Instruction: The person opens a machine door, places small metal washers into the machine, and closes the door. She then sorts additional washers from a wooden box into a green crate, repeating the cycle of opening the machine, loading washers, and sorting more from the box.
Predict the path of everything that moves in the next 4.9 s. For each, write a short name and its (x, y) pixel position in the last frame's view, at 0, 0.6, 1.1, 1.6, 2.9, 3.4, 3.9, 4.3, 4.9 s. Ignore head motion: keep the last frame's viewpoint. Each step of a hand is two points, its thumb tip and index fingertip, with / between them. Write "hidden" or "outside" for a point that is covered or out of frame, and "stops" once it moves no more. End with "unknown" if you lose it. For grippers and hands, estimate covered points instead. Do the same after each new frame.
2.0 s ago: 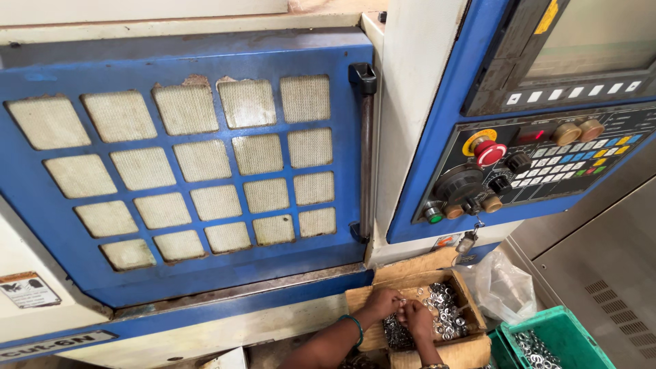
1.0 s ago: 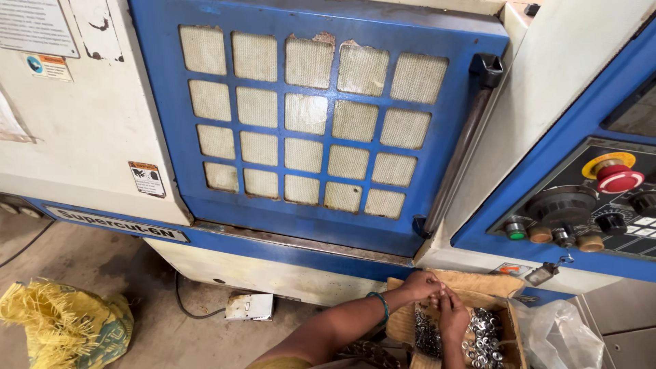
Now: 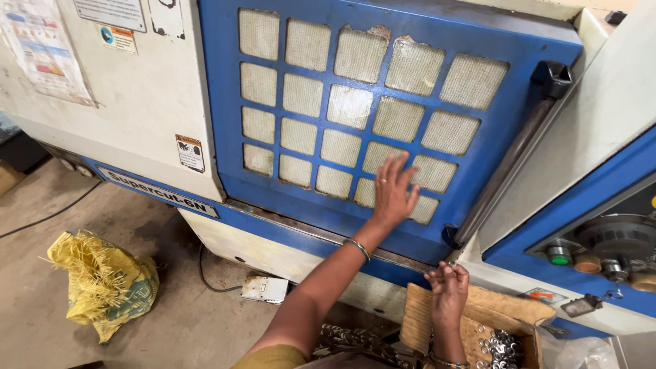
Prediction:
small metal washer: (447, 263) (483, 170) hidden hidden (471, 162) (463, 166) stops
left hand: (417, 186)/(414, 168) (406, 148)/(404, 121) (407, 136)/(408, 110) (406, 140)/(409, 114) (386, 143)/(395, 121) (387, 168)/(392, 157) (353, 280)/(373, 283) (320, 214)/(325, 218) (388, 138)/(393, 119)
right hand: (449, 267)/(452, 266) (461, 179)/(481, 174) (468, 148)/(485, 152) (467, 155)/(491, 156) (466, 162)/(468, 170) (458, 166)/(466, 170) (451, 167)/(458, 170) (456, 169)/(463, 172) (457, 166)/(463, 168)

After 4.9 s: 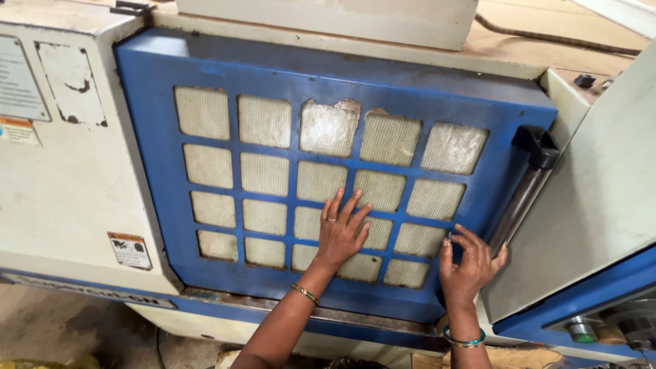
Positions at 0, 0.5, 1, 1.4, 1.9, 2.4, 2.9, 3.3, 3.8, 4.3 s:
blue sliding machine door: (321, 181) (321, 181) (321, 181) (321, 181) (321, 181) (321, 181) (321, 181) (321, 181) (321, 181) (329, 206)
small metal washer: (449, 237) (449, 239) (451, 236) (451, 235) (454, 238) (450, 244) (447, 251) (446, 264) (460, 274) (454, 284)
left hand: (370, 223)/(371, 203) (364, 223)/(360, 207) (366, 223)/(360, 208) (368, 225)/(361, 210) (366, 225)/(360, 210) (365, 225)/(357, 210) (366, 228)/(356, 213) (370, 229)/(357, 215) (380, 231)/(367, 216) (486, 237)/(487, 224)
right hand: (448, 240)/(455, 241) (451, 240)/(458, 240) (451, 236)/(458, 240) (452, 237)/(457, 240) (456, 240)/(461, 238) (451, 244)/(456, 245) (449, 253)/(453, 252) (449, 266)/(450, 264) (461, 277)/(461, 275) (452, 288)/(453, 283)

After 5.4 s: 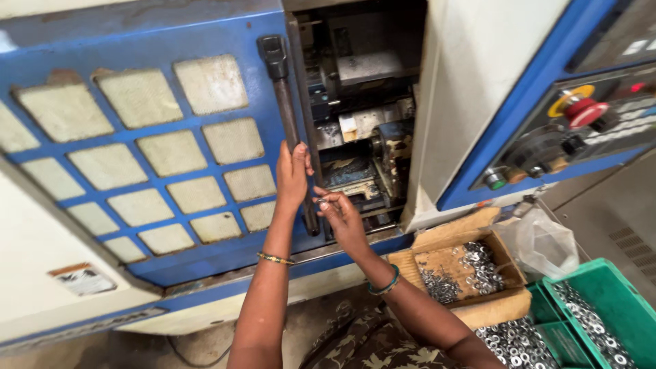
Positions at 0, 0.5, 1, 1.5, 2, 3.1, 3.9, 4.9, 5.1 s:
blue sliding machine door: (118, 164) (119, 171) (134, 172) (107, 177) (98, 175) (107, 124) (96, 130) (96, 179) (94, 181)
small metal washer: (319, 200) (367, 194) (387, 195) (360, 195) (311, 182) hidden (250, 161) (237, 158) (240, 158)
left hand: (300, 145)/(305, 149) (300, 149)/(302, 151) (321, 145)/(321, 146) (268, 152)/(267, 151) (178, 159)/(181, 163) (116, 166)/(97, 179) (91, 167)/(74, 180) (82, 196)/(71, 209) (80, 197)/(68, 210)
right hand: (324, 203)/(322, 202) (371, 193)/(363, 190) (395, 198)/(393, 197) (367, 198)/(366, 198) (317, 182)/(314, 185) (226, 148)/(225, 147) (241, 146)/(239, 148) (229, 158)/(230, 158) (227, 158)/(229, 159)

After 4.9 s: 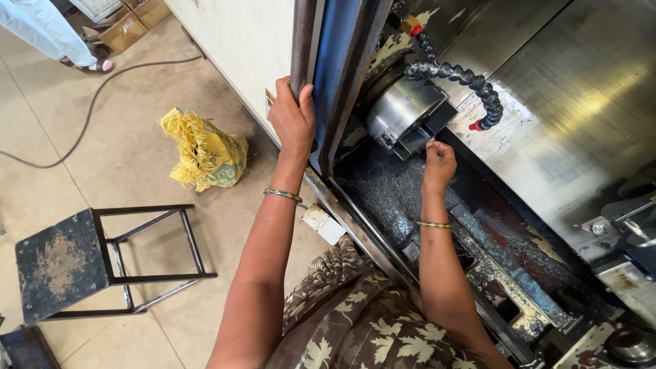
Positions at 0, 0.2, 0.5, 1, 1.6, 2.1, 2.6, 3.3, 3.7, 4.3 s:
blue sliding machine door: (334, 72) (331, 72) (328, 73) (327, 76) (323, 79) (322, 80) (321, 79) (315, 80) (310, 81) (309, 77)
left hand: (309, 83)/(297, 83) (307, 82)/(295, 82) (305, 82)/(293, 82) (304, 84)/(291, 84) (301, 87)/(287, 87) (299, 88)/(286, 88) (298, 89)/(284, 89) (294, 91)/(279, 89) (289, 97)/(276, 96) (292, 98)/(280, 97)
right hand: (430, 142)/(431, 144) (428, 142)/(429, 144) (427, 142)/(428, 143) (429, 142)/(430, 141) (429, 143)/(431, 142) (429, 144)/(427, 145) (431, 140)/(428, 145) (411, 167)/(423, 146) (410, 168)/(419, 148) (411, 170)/(420, 151)

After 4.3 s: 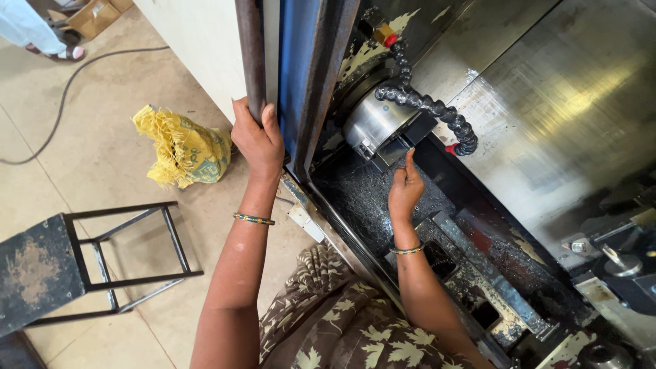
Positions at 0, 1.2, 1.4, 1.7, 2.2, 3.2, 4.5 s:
blue sliding machine door: (294, 77) (335, 80) (356, 138) (431, 234) outside outside outside
left hand: (270, 101)/(259, 100) (361, 178)/(355, 174) (393, 225)/(388, 220) (450, 296)/(447, 290) outside outside outside
right hand: (401, 169)/(410, 149) (462, 259)/(466, 245) (497, 366)/(489, 352) outside outside outside outside

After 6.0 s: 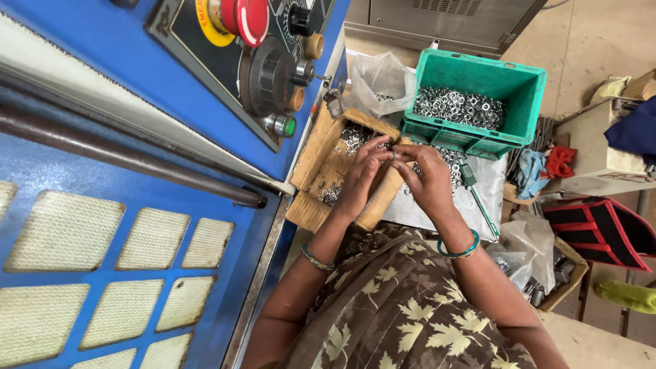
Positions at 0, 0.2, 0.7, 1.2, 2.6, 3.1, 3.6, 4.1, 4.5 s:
left hand: (374, 163)/(394, 156) (376, 167)/(393, 157) (368, 164)/(387, 150) (367, 167)/(387, 158) (332, 173)/(334, 173) (334, 177)/(332, 177) (334, 183)/(336, 182) (331, 190)/(332, 187) (331, 192)/(332, 189)
right hand: (395, 165)/(400, 152) (396, 163)/(399, 151) (389, 169)/(393, 152) (386, 168)/(392, 155) (393, 152)/(389, 145) (374, 205)/(369, 199) stops

